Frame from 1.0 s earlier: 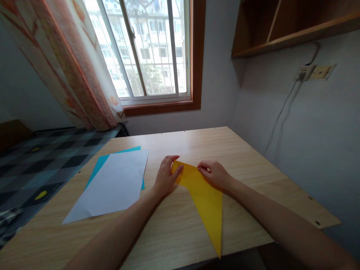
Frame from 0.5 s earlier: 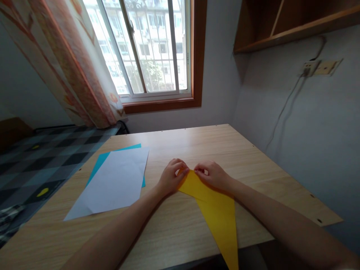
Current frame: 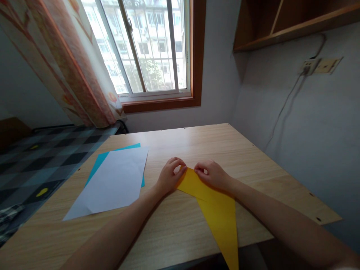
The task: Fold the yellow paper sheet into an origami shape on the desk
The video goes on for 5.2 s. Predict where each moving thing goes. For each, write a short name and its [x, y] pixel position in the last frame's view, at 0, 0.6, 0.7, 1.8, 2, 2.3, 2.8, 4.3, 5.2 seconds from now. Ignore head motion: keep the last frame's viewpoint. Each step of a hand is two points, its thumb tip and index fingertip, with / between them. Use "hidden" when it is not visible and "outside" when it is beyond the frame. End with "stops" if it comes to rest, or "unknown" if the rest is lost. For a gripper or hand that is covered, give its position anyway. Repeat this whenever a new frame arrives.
yellow paper sheet: [214, 206] [195, 186] [193, 186] [184, 165] [183, 165] [184, 169] [188, 162] [194, 201] [192, 207]
left hand: [186, 167]/[186, 170] [168, 155]/[169, 158] [166, 154]/[167, 157] [178, 161]/[179, 162] [180, 161]/[180, 163] [184, 163]/[186, 162] [180, 163]/[179, 154] [194, 178]/[198, 176] [190, 178]/[192, 176]
right hand: [198, 171]/[196, 176] [204, 166]/[202, 170] [204, 166]/[203, 169] [204, 159]/[201, 157] [196, 168]/[195, 157] [190, 180]/[190, 161] [208, 156]/[206, 156] [207, 165]/[202, 158] [204, 161]/[204, 161]

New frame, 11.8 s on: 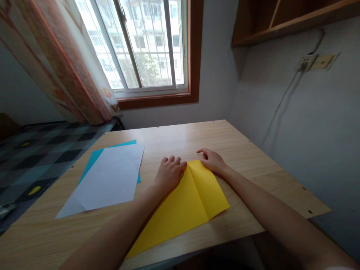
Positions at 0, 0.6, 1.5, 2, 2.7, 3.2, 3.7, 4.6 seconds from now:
yellow paper sheet: [183, 203] [183, 204] [189, 192] [189, 193] [188, 192] [188, 189] [188, 179] [182, 180]
left hand: [185, 168]/[185, 167] [185, 169]/[185, 166] [187, 174]/[189, 172] [185, 173]/[187, 166] [185, 173]/[189, 166] [188, 175]/[188, 166] [184, 171]/[188, 164] [186, 171]/[186, 162]
right hand: [204, 160]/[198, 154] [204, 160]/[198, 155] [202, 159]/[197, 159] [203, 159]/[198, 158] [206, 163]/[199, 160] [207, 163]/[200, 162] [201, 158]/[198, 158] [201, 158]/[198, 159]

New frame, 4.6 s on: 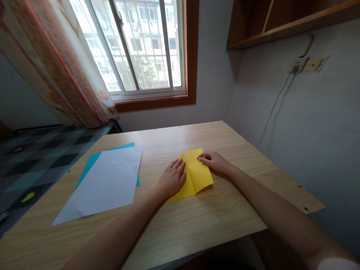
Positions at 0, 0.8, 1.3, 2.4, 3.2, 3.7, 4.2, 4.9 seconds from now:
yellow paper sheet: [181, 182] [174, 177] [174, 177] [173, 175] stops
yellow paper strip: [199, 171] [198, 167] [198, 166] [198, 163] [201, 162] [202, 161] [203, 161] [205, 161]
right hand: [200, 160]/[197, 161] [204, 164]/[197, 164] [202, 167]/[198, 166] [204, 169]/[199, 169] [208, 172]/[200, 170] [208, 173]/[202, 170] [206, 173]/[202, 171] [210, 177]/[204, 175]

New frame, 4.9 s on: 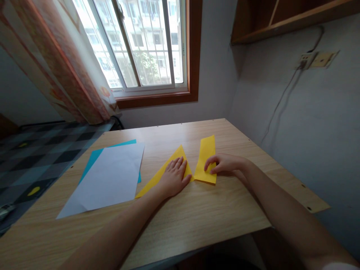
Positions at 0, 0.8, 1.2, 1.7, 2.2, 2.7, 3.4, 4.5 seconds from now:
yellow paper sheet: [172, 172] [172, 172] [171, 171] [171, 171] [171, 171] [173, 171] [176, 168] [183, 164]
yellow paper strip: [206, 159] [209, 162] [210, 149] [213, 146] [217, 144] [225, 141] stops
left hand: [190, 175]/[186, 162] [190, 175]/[186, 163] [191, 176]/[188, 165] [191, 176]/[188, 165] [191, 176]/[188, 165] [190, 178]/[184, 163] [188, 173]/[183, 163] [183, 164]/[181, 161]
right hand: [211, 174]/[205, 172] [215, 170]/[204, 162] [218, 155]/[215, 145] [213, 153]/[213, 148] [212, 154]/[213, 148] [220, 147]/[222, 144] [198, 159]/[200, 165] [192, 165]/[198, 170]

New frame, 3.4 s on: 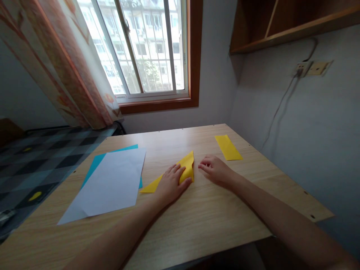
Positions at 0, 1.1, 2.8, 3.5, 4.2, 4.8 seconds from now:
yellow paper sheet: [178, 173] [184, 170] [188, 166] [185, 157] [189, 158] [189, 156]
left hand: [190, 178]/[185, 168] [184, 170]/[183, 166] [174, 160]/[172, 157] [168, 156]/[168, 154] [165, 157]/[165, 155] [162, 157]/[163, 155]
right hand: [199, 165]/[202, 171] [194, 171]/[200, 175] [203, 163]/[199, 158] [206, 159]/[203, 156] [211, 154]/[209, 152] [211, 153]/[209, 152]

